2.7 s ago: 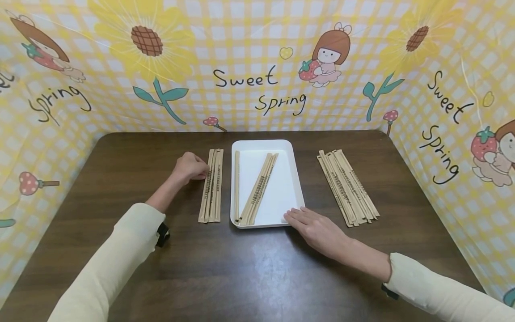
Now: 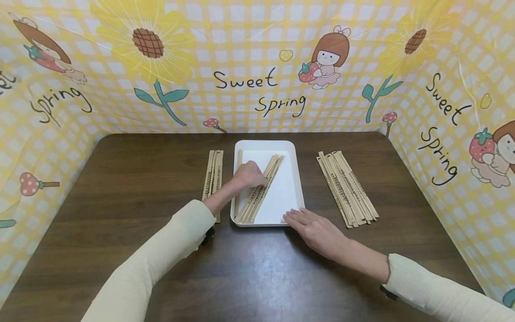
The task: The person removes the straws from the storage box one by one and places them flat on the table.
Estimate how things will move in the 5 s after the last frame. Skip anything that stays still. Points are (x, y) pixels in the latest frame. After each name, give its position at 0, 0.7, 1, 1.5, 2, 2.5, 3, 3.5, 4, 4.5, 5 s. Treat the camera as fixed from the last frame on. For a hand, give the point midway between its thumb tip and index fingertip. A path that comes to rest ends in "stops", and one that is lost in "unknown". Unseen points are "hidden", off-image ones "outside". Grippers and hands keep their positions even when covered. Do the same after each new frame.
paper-wrapped straw: (257, 188) (258, 178) (253, 171) (225, 168) (208, 179) (205, 184) (204, 185) (203, 186) (203, 186) hidden hidden
left hand: (252, 183) (252, 176) (246, 166) (220, 158) (202, 166) (199, 172) (198, 173) (205, 165) (229, 162) (245, 169) (251, 175)

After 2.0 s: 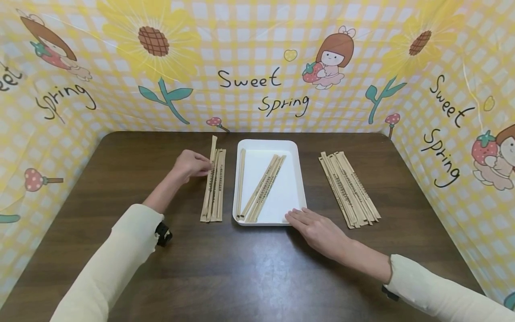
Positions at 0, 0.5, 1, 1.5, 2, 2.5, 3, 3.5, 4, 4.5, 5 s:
paper-wrapped straw: (260, 186) (260, 186) (260, 186) (260, 186) (260, 186) (260, 186) (260, 186) (260, 186) (258, 186) (253, 178) (240, 170)
left hand: (204, 164) (201, 171) (200, 171) (208, 163) (232, 160) (247, 168) (253, 174) (254, 180) (253, 179) (247, 170) (233, 162)

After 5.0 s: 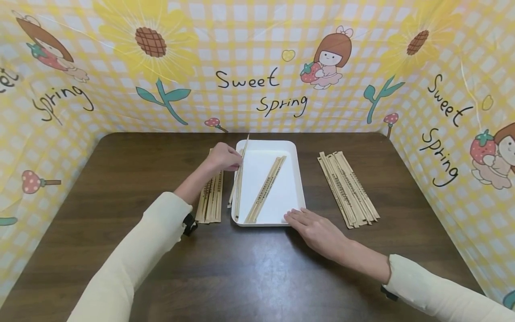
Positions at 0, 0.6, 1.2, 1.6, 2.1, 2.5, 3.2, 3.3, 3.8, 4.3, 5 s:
paper-wrapped straw: (239, 171) (213, 178) (204, 182) (205, 182) (204, 183) hidden hidden hidden hidden hidden hidden
left hand: (232, 162) (208, 167) (199, 172) (201, 172) (217, 164) (240, 164) (253, 174) (254, 175) (258, 179) (259, 183) (257, 183)

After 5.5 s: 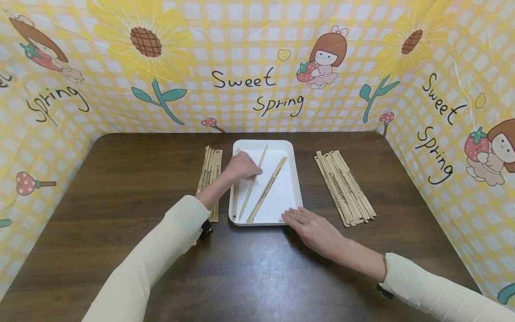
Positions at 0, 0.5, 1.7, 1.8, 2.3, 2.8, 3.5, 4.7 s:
paper-wrapped straw: (253, 182) (219, 169) (197, 183) (198, 183) (195, 183) hidden hidden hidden
left hand: (247, 175) (215, 161) (194, 171) (194, 171) (201, 166) (234, 165) (258, 178) (258, 180)

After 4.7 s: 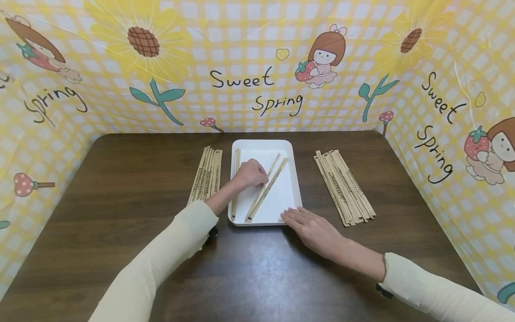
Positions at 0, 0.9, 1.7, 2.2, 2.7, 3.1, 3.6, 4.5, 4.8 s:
paper-wrapped straw: (262, 186) (225, 171) (197, 178) (194, 181) (195, 182) (194, 184) hidden hidden hidden
paper-wrapped straw: (235, 196) (235, 196) (235, 196) (235, 196) (235, 196) (235, 196) (235, 196) (235, 185) (241, 185)
left hand: (257, 180) (218, 161) (192, 166) (188, 170) (192, 172) (211, 164) (237, 163) (244, 170) (248, 170)

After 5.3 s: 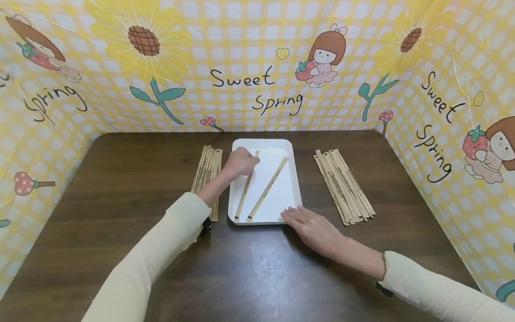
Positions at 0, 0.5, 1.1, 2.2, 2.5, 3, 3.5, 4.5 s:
paper-wrapped straw: (247, 184) (248, 184) (248, 186) (213, 175) (200, 177) (192, 181) (192, 181) hidden
left hand: (245, 164) (243, 169) (243, 174) (208, 163) (196, 164) (189, 168) (189, 169) (221, 162)

